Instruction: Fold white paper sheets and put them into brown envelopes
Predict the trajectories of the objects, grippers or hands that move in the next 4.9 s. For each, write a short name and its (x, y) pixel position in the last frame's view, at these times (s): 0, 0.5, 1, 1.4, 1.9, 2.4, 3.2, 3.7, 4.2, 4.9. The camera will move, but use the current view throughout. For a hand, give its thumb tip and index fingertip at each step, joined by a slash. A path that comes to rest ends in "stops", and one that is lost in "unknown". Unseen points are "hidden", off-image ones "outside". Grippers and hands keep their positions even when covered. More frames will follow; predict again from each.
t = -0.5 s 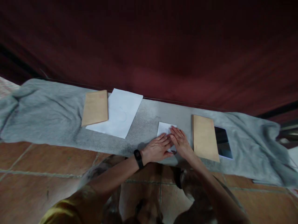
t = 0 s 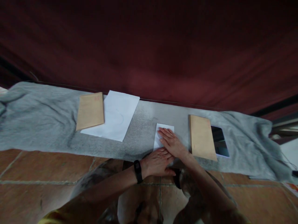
folded white paper sheet: (164, 138) (164, 138) (165, 138) (166, 140) (165, 131) (164, 135) stops
left hand: (177, 176)/(178, 157) (176, 182)/(182, 164) (173, 174)/(178, 163) (167, 163)/(175, 161) (165, 146)/(165, 135) (166, 144)/(163, 131) (163, 143)/(163, 132) (160, 140)/(155, 127) (157, 139)/(152, 126) (163, 143)/(163, 132)
right hand: (162, 140)/(158, 131) (160, 135)/(159, 126) (165, 128)/(164, 124) (170, 130)/(171, 129) (177, 128)/(178, 131) (176, 134)/(177, 127) (165, 137)/(164, 127) (166, 138)/(171, 128) (169, 139)/(175, 129) (163, 139)/(163, 129)

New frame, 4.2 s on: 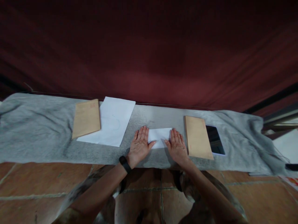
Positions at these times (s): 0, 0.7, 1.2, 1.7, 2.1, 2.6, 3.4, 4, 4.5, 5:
left hand: (154, 142)/(149, 129) (160, 146)/(159, 134) (159, 144)/(154, 131) (158, 144)/(151, 130) (156, 143)/(149, 130) (155, 142)/(148, 130) (154, 138)/(155, 130) (153, 127)/(155, 128) (155, 146)/(160, 145) (161, 152)/(163, 140)
right hand: (166, 141)/(171, 131) (160, 142)/(159, 132) (161, 141)/(165, 131) (163, 142)/(169, 131) (165, 143)/(171, 132) (167, 145)/(174, 135) (164, 143)/(163, 134) (172, 134)/(171, 126) (172, 134)/(168, 129) (162, 142)/(161, 133)

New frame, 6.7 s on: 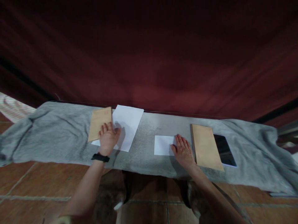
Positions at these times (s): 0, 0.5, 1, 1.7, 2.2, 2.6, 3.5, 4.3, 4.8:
folded white paper sheet: (168, 146) (168, 146) (168, 146) (171, 151) (171, 151) hidden hidden hidden (168, 146)
brown envelope: (101, 123) (101, 122) (121, 127) (157, 134) (162, 135) (161, 146) (166, 144) (160, 144) (145, 138)
left hand: (120, 129)/(111, 124) (106, 133)/(90, 131) unknown
right hand: (173, 146)/(176, 137) (173, 146)/(176, 137) (173, 146)/(176, 137) (169, 145)/(165, 141) (173, 142)/(171, 139) (175, 146)/(172, 144) unknown

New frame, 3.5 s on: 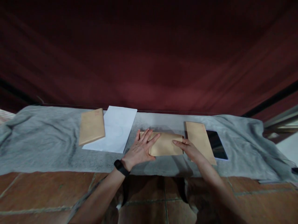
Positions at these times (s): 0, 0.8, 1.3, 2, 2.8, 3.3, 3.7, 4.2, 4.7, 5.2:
folded white paper sheet: hidden hidden (162, 145) (179, 130) (167, 138) (172, 142) (172, 135) (174, 135) hidden hidden
brown envelope: (160, 144) (154, 144) (139, 138) (138, 138) (141, 140) (150, 143) (151, 144) (152, 143) (154, 143) (161, 131)
left hand: (155, 158)/(159, 135) (152, 153)/(159, 135) (137, 150)/(140, 129) (136, 151)/(138, 129) (141, 151)/(143, 129) (150, 155)/(152, 131) (155, 157)/(156, 134) (154, 156)/(157, 133) (155, 156)/(159, 134) (148, 135)/(139, 127)

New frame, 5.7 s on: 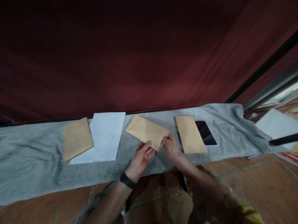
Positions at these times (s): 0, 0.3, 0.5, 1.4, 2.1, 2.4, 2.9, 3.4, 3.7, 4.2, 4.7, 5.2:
brown envelope: (147, 131) (145, 132) (145, 133) (150, 136) stops
left hand: (150, 143)/(148, 141) (153, 145)/(151, 143) (154, 147)/(151, 144) (146, 151)/(143, 138) (157, 131)/(157, 123) (157, 126)/(156, 119) (159, 138)/(159, 130) (163, 156)/(163, 146) (165, 161)/(165, 150) (167, 175)/(166, 153) stops
right hand: (160, 137)/(160, 133) (158, 139)/(156, 134) (158, 139)/(156, 135) (158, 142)/(155, 137) (155, 147)/(153, 138) (155, 147)/(152, 138) (161, 141)/(157, 141) (155, 140)/(152, 136) (155, 143)/(151, 135) (142, 133)/(139, 125) (144, 137)/(141, 130) (147, 135)/(146, 127)

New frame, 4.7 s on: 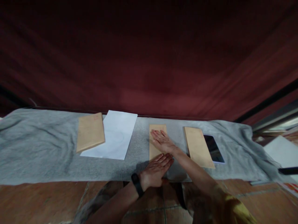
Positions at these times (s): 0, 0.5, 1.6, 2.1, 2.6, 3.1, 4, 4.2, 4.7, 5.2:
left hand: (170, 183)/(174, 161) (171, 184)/(174, 161) (171, 187)/(173, 165) (161, 147)/(163, 145) (166, 139)/(166, 132) (166, 135)/(167, 129) (169, 148)/(170, 140) (170, 153)/(171, 143) (174, 169)/(171, 149) (168, 161)/(171, 152)
right hand: (153, 141)/(151, 134) (157, 140)/(156, 131) (163, 154)/(159, 145) (163, 156)/(159, 148) (164, 157)/(159, 156) (163, 159)/(160, 161) (172, 150)/(170, 153) (174, 149)/(172, 152) (173, 151)/(171, 154) (173, 152)/(170, 154)

